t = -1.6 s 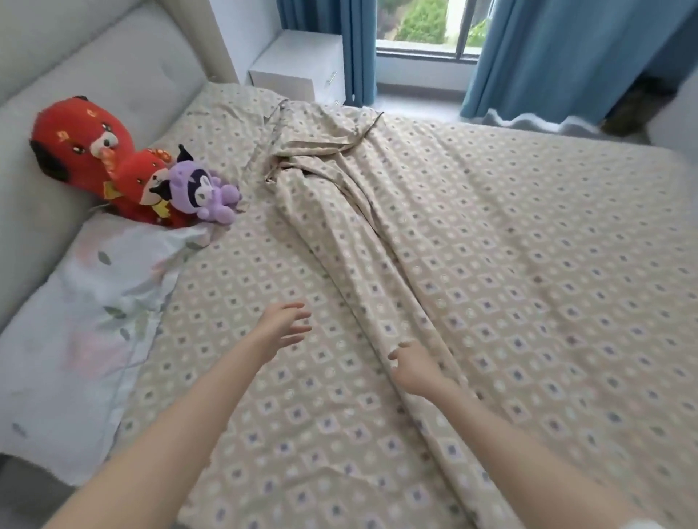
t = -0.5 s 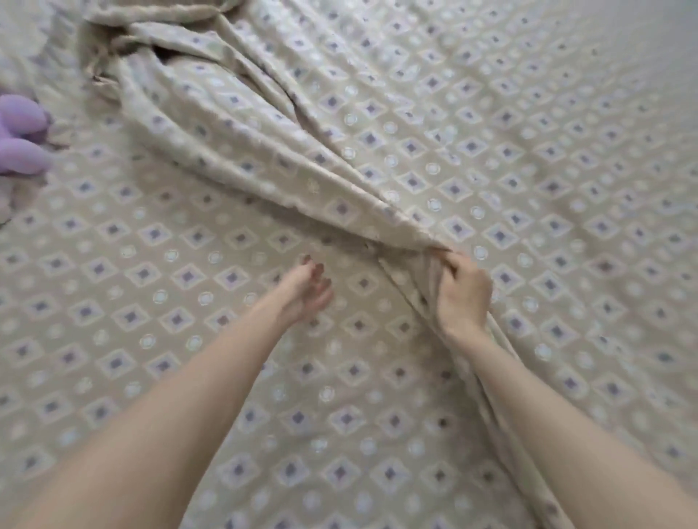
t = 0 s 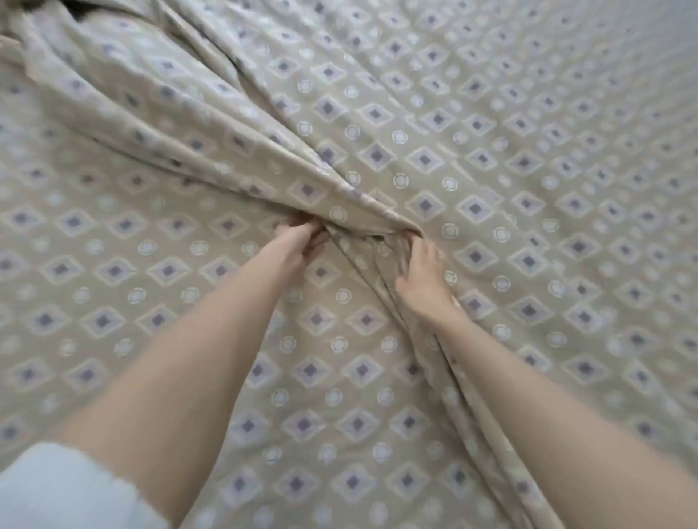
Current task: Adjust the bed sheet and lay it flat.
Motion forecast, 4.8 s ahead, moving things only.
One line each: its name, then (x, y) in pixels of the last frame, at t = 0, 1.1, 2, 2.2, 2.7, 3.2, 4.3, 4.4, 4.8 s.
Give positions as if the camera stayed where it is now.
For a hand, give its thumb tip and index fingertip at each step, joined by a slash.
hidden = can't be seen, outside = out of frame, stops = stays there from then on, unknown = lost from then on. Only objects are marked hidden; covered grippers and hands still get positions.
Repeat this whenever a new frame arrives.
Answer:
beige diamond-patterned bed sheet: (523, 142) (493, 129) hidden hidden hidden hidden hidden hidden hidden
left hand: (320, 224)/(319, 218) (264, 277)/(262, 300) (79, 370)/(23, 402) outside unknown
right hand: (409, 275)/(410, 237) (372, 298)/(360, 263) (186, 438)/(213, 373) outside/(111, 485) unknown

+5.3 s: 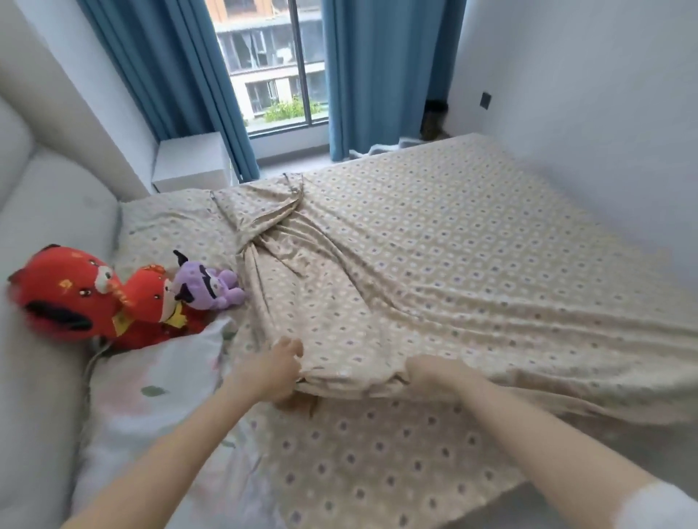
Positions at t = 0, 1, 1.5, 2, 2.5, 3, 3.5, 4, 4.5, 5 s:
beige diamond-patterned bed sheet: (431, 256) (398, 292) (402, 315) (388, 341) (389, 351) (374, 335) (367, 344) (360, 368) (351, 373) (337, 368)
left hand: (286, 372)/(290, 368) (271, 499)/(316, 473) outside/(315, 505) outside/(312, 512) outside (254, 523)/(258, 526) outside outside outside outside/(258, 522)
right hand: (411, 384)/(419, 387) outside/(424, 521) outside outside outside outside outside outside outside outside

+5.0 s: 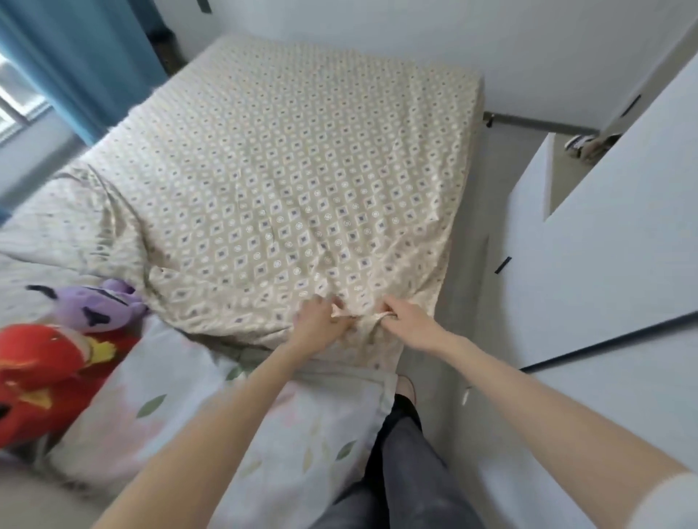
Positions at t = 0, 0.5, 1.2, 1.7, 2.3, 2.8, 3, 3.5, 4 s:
beige diamond-patterned bed sheet: (305, 158) (299, 155) (293, 164) (292, 164) (303, 164) (311, 159) (321, 151) (323, 134) (318, 127)
left hand: (350, 316)/(339, 314) (363, 334)/(330, 314) (336, 291)/(333, 316) (277, 324)/(287, 302) (314, 279)/(322, 269) (327, 272)/(357, 261) (348, 260)/(359, 252) (383, 253)/(384, 252) (340, 283)/(369, 243)
right hand: (386, 322)/(387, 321) (388, 305)/(390, 310) (387, 328)/(382, 318) (383, 328)/(391, 331) (400, 398)/(414, 398) (418, 422)/(423, 410) (426, 419)/(435, 404) (400, 317)/(408, 295) (417, 282)/(404, 288)

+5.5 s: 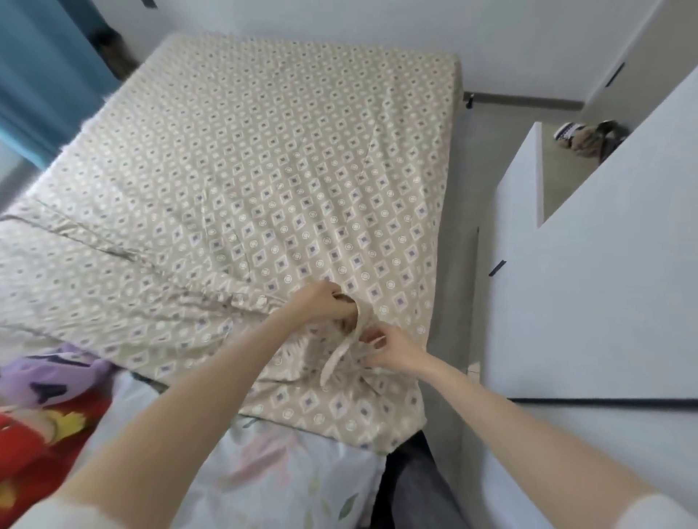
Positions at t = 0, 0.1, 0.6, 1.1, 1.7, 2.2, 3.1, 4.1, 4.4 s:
beige diamond-patterned bed sheet: (262, 164) (263, 164) (263, 164) (261, 158) (285, 162) (290, 183) (292, 223) (311, 250) (313, 247)
left hand: (347, 305)/(330, 305) (353, 306)/(331, 306) (362, 300)/(340, 295) (349, 250)/(362, 247) (373, 220)/(380, 221) (376, 232)/(383, 225) (367, 376)/(374, 371) (374, 380)/(381, 381) (368, 384)/(375, 381)
right hand: (360, 362)/(360, 338) (356, 370)/(361, 332) (409, 329)/(404, 334) (445, 268)/(458, 289) (460, 245)/(452, 246) (449, 248)/(448, 238) (422, 403)/(422, 404) (436, 416)/(432, 421) (441, 432)/(440, 435)

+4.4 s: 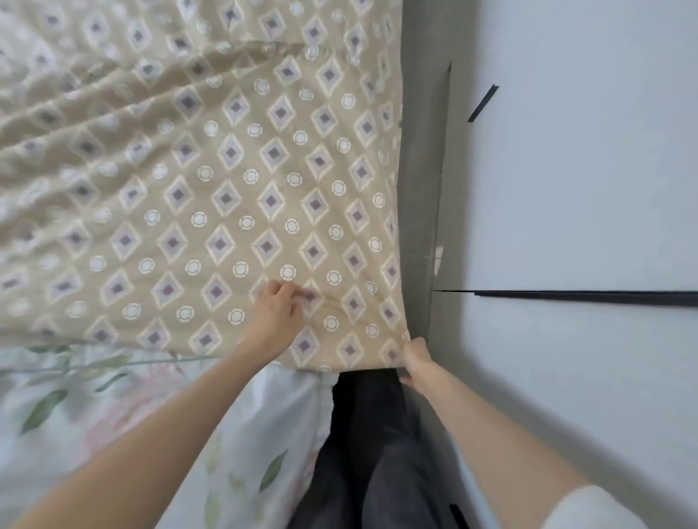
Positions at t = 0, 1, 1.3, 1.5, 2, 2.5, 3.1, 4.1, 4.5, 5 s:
beige diamond-patterned bed sheet: (196, 98) outside outside outside outside outside outside outside outside outside
left hand: (292, 299)/(305, 292) outside outside outside outside outside outside (137, 125)/(101, 110) (143, 101)/(118, 88) outside
right hand: (405, 343)/(404, 345) (169, 111)/(172, 115) (39, 34)/(47, 52) outside/(8, 42) (8, 76)/(3, 64) outside outside (161, 57)/(131, 21) (271, 64)/(242, 34) outside

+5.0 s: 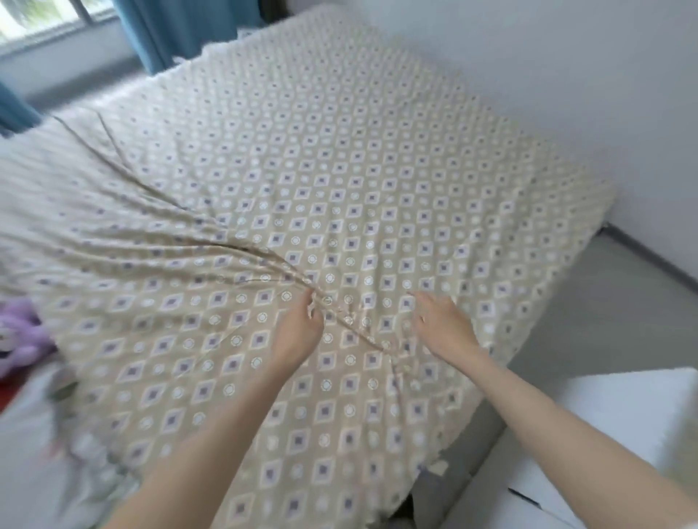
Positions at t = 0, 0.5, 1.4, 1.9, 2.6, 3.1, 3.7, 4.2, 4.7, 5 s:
left hand: (315, 305)/(312, 281) (421, 169)/(416, 146) outside outside outside outside outside outside outside outside
right hand: (420, 310)/(409, 287) (504, 184)/(488, 164) outside outside outside outside outside outside outside outside

